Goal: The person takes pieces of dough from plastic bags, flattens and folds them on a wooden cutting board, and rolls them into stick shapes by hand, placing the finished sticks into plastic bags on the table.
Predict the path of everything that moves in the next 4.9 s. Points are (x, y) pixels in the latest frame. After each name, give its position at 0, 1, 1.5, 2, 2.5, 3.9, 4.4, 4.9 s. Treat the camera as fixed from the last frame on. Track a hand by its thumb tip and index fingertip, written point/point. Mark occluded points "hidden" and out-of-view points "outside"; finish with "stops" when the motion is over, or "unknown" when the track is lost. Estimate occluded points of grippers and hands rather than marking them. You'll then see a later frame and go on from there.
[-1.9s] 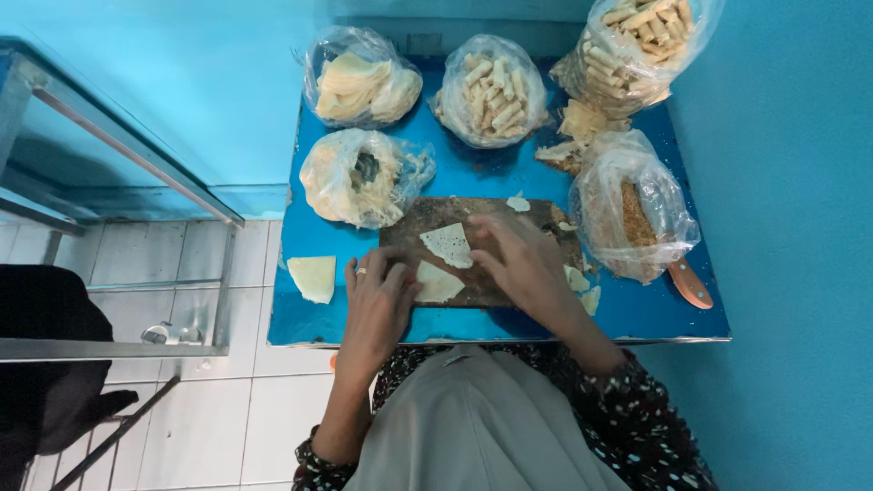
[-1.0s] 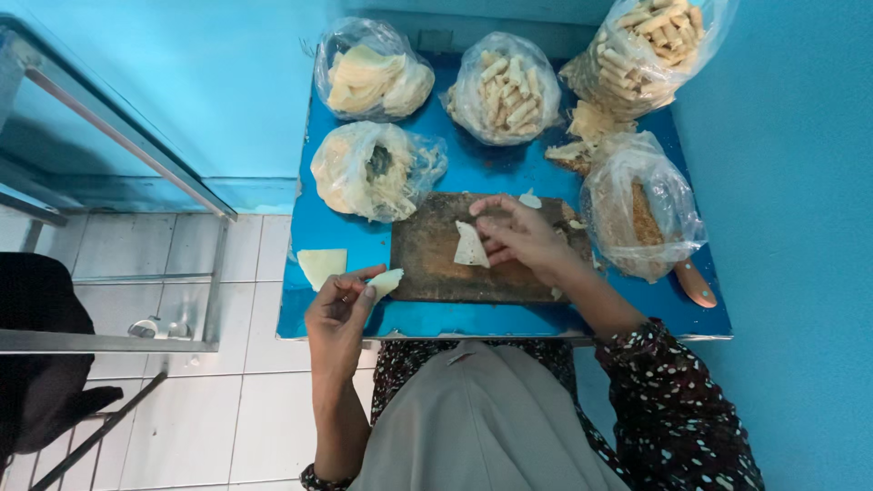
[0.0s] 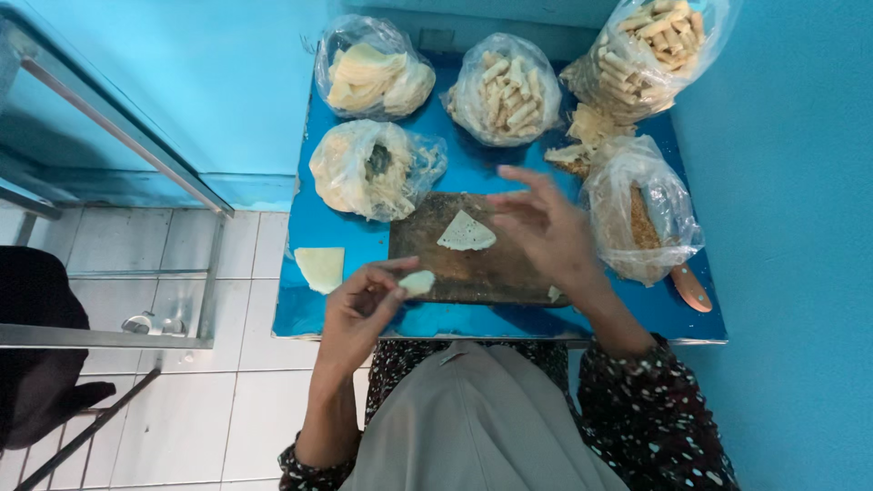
triangular dough wrapper: (416, 284) (479, 257) (475, 240) (473, 238) (465, 235) stops
triangular dough wrapper: (319, 267) (319, 267) (319, 267) (319, 267) (319, 267) (441, 265) (452, 264) (458, 265)
left hand: (403, 291)/(399, 291) (449, 267)/(445, 251) (442, 250)/(447, 217) (440, 261)/(445, 242) (431, 260)/(420, 242) (419, 264)/(408, 238) (443, 277)/(425, 235) (453, 276)/(424, 237)
right hand: (491, 233)/(497, 182) (486, 260)/(492, 222) (477, 252)/(480, 220) (476, 254)/(479, 220) (485, 249)/(489, 222) (453, 271)/(468, 241) (462, 273)/(480, 244) (475, 272)/(486, 245)

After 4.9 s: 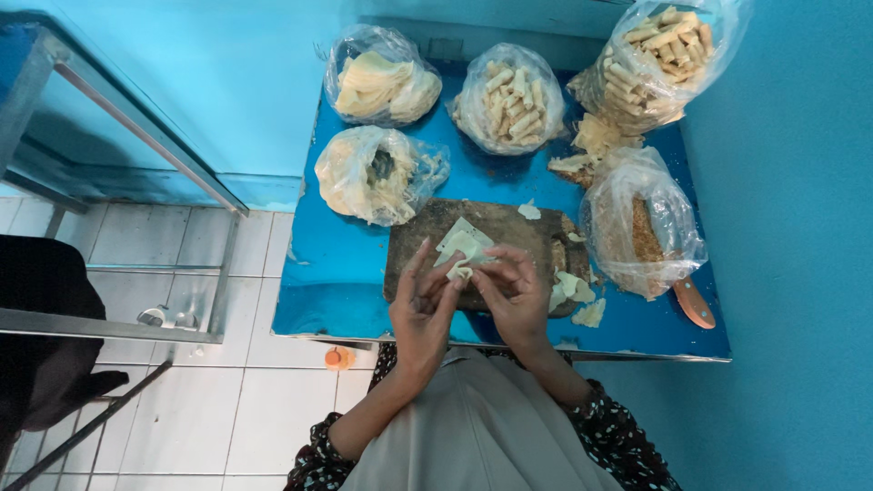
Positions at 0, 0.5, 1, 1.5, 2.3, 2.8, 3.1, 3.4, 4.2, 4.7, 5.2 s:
triangular dough wrapper: hidden (507, 257) (465, 256) stops
triangular dough wrapper: (458, 271) (439, 271) (400, 275) (446, 278) (391, 274) (402, 277) (405, 277) (403, 278) (412, 282) (399, 282) (409, 282)
left hand: (455, 282)/(427, 242) (416, 273)/(408, 250) (376, 281)/(365, 259) (431, 289)/(418, 262) (369, 279)/(360, 261) (382, 281)/(375, 263) (386, 282)/(378, 264) (382, 284)/(375, 264) (389, 286)/(385, 267) (375, 286)/(371, 269) (388, 288)/(383, 268)
right hand: (478, 278)/(490, 251) (534, 251)/(548, 229) (463, 277)/(471, 260) (457, 311)/(478, 282) (468, 285)/(472, 275) (471, 294)/(465, 285) (473, 295)/(470, 283) (505, 256)/(516, 241) (481, 285)/(490, 262) (479, 269)/(478, 245) (485, 270)/(488, 236)

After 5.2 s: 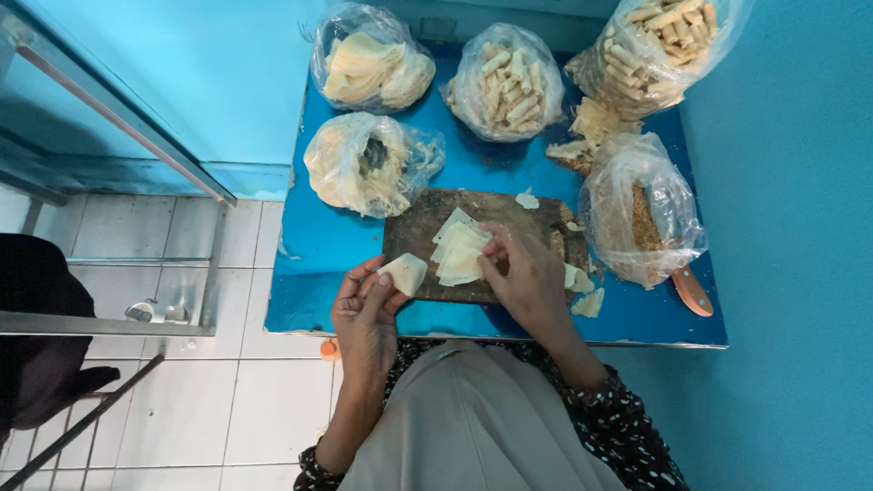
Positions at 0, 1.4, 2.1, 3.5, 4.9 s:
triangular dough wrapper: (404, 273) (470, 265) (474, 267) (473, 262) (467, 268)
left hand: (382, 279)/(377, 259) (449, 298)/(453, 269) (453, 294)/(459, 271) (464, 292)/(459, 276) (452, 290)/(446, 279)
right hand: (481, 260)/(484, 224) (481, 268)/(488, 235) (491, 183)/(442, 165) (499, 271)/(465, 253) (666, 197)/(691, 151)

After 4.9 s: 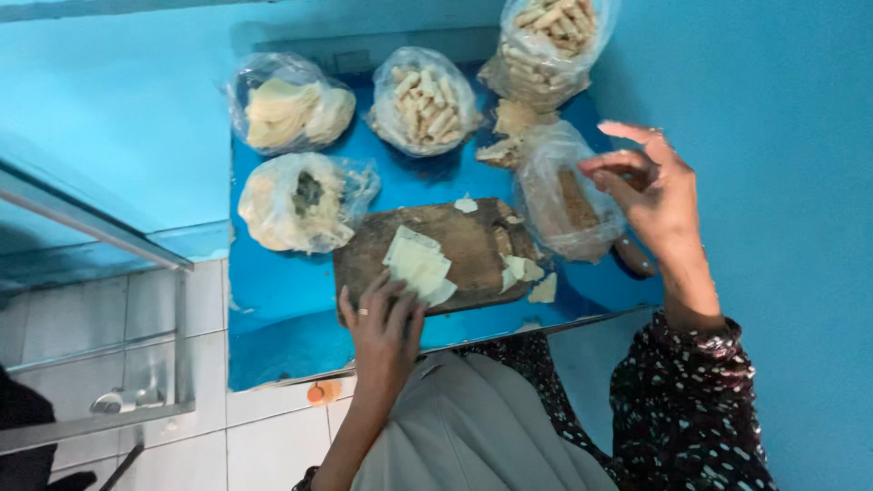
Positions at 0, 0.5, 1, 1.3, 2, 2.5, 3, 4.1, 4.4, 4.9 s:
left hand: (421, 307)/(413, 298) (390, 322)/(375, 317) (412, 313)/(398, 309) (416, 313)/(405, 311) (415, 314)/(406, 313) (418, 316)/(407, 311) (415, 322)/(409, 320) (415, 327)/(420, 302) (420, 304)/(418, 296) (419, 293)/(412, 284)
right hand: (596, 175)/(606, 130) (568, 203)/(569, 172) (502, 253)/(522, 203) (425, 298)/(427, 271) (461, 289)/(467, 259) (456, 297)/(463, 261) (456, 302)/(461, 266) (448, 302)/(444, 269) (439, 310)/(431, 275) (429, 289)/(419, 259)

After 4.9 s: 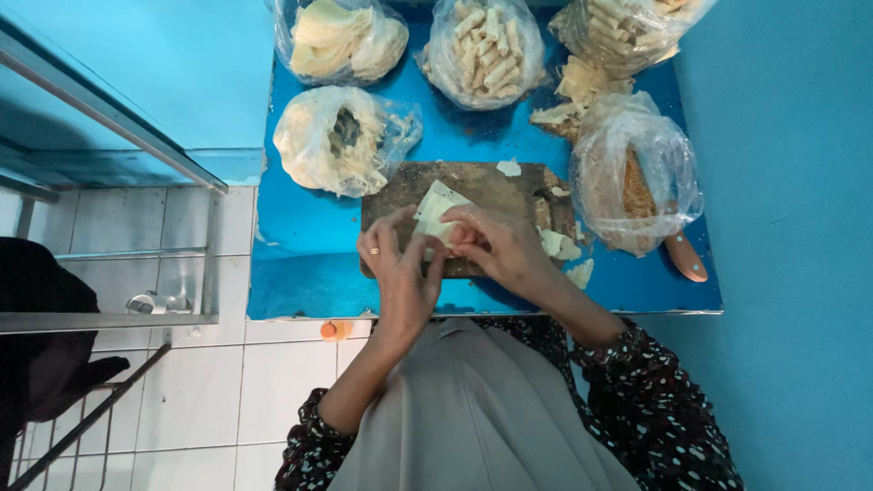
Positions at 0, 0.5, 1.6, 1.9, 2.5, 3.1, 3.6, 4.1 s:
triangular dough wrapper: (443, 241) (443, 241) (452, 244) (459, 233) (444, 226) (472, 167) hidden hidden
left hand: (443, 253)/(438, 243) (439, 250)/(440, 245) (446, 250)/(441, 239) (450, 249)/(448, 247) (452, 252)/(432, 216) (451, 253)/(461, 233) (454, 254)/(447, 245) (433, 252)/(420, 243)
right hand: (455, 251)/(450, 218) (454, 247)/(450, 224) (459, 246)/(462, 235) (459, 248)/(464, 217) (439, 203)/(446, 174) (483, 174)/(482, 143) (560, 57)/(589, 2) (624, 211)/(627, 159)

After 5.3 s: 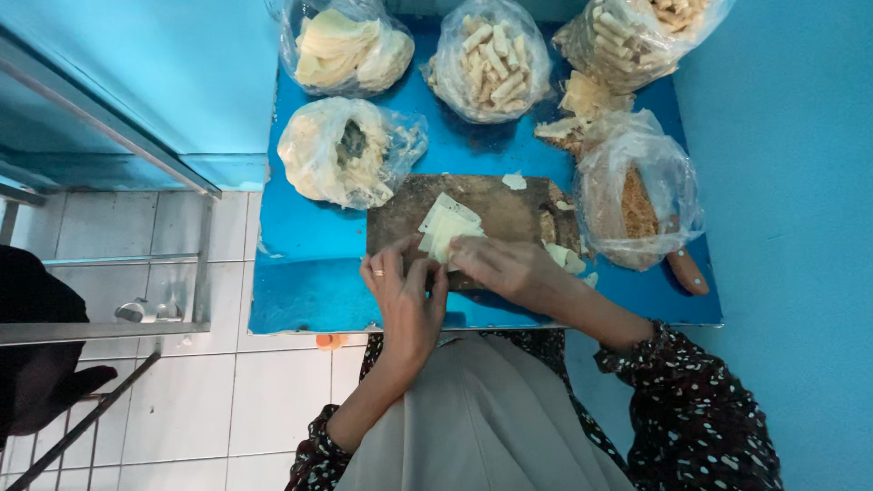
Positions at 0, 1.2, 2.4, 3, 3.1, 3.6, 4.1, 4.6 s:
left hand: (442, 271)/(434, 270) (449, 267)/(446, 258) (448, 253)/(442, 246) (448, 256)/(445, 249) (449, 256)/(445, 248) (452, 263)/(445, 246) (453, 256)/(445, 248) (444, 249)/(440, 246)
right hand: (475, 275)/(460, 257) (480, 262)/(487, 229) (458, 243)/(460, 220) (465, 250)/(464, 231) (463, 245)/(463, 223) stops

